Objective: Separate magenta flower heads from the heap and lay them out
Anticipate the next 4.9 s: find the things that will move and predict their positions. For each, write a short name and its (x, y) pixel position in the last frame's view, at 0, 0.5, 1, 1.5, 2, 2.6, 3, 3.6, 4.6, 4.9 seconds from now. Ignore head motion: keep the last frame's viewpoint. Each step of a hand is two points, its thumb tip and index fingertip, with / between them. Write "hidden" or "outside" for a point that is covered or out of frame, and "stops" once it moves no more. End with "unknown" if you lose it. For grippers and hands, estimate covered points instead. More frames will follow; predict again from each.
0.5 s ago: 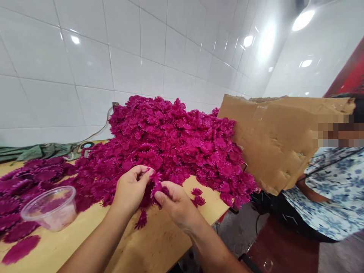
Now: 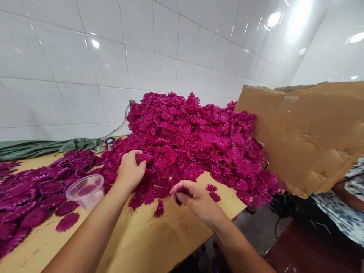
small stack of magenta flower heads: (180, 197) (177, 185) (176, 209) (172, 186) (170, 188) (177, 193) (169, 191) (183, 194) (157, 218) (173, 200)
left hand: (140, 159)/(141, 153) (177, 182)/(179, 181) (128, 146)/(130, 146) (175, 185)/(176, 180) (160, 161)/(159, 164) (160, 170)/(161, 167) (165, 177)/(167, 180) (134, 156)/(137, 151) (131, 156)/(135, 156) (130, 152)/(131, 151)
right hand: (172, 200)/(171, 199) (178, 172)/(178, 188) (169, 202)/(169, 205) (175, 176)/(180, 190) (165, 189)/(169, 195) (172, 182)/(180, 196) (166, 191)/(169, 198) (177, 198)/(176, 199) (158, 215)/(161, 223) (169, 199)/(169, 199)

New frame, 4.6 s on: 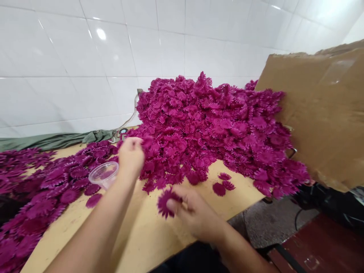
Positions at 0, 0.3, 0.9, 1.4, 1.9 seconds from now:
small stack of magenta flower heads: (167, 203) (183, 186) (184, 174) (176, 176) (180, 177)
left hand: (140, 144)/(144, 144) (139, 141)/(140, 140) (144, 140)/(146, 140) (174, 168)/(179, 173) (140, 142)/(142, 132)
right hand: (168, 200)/(171, 208) (178, 186)/(179, 185) (182, 169)/(189, 180) (176, 166)/(179, 178) (177, 180)/(177, 181)

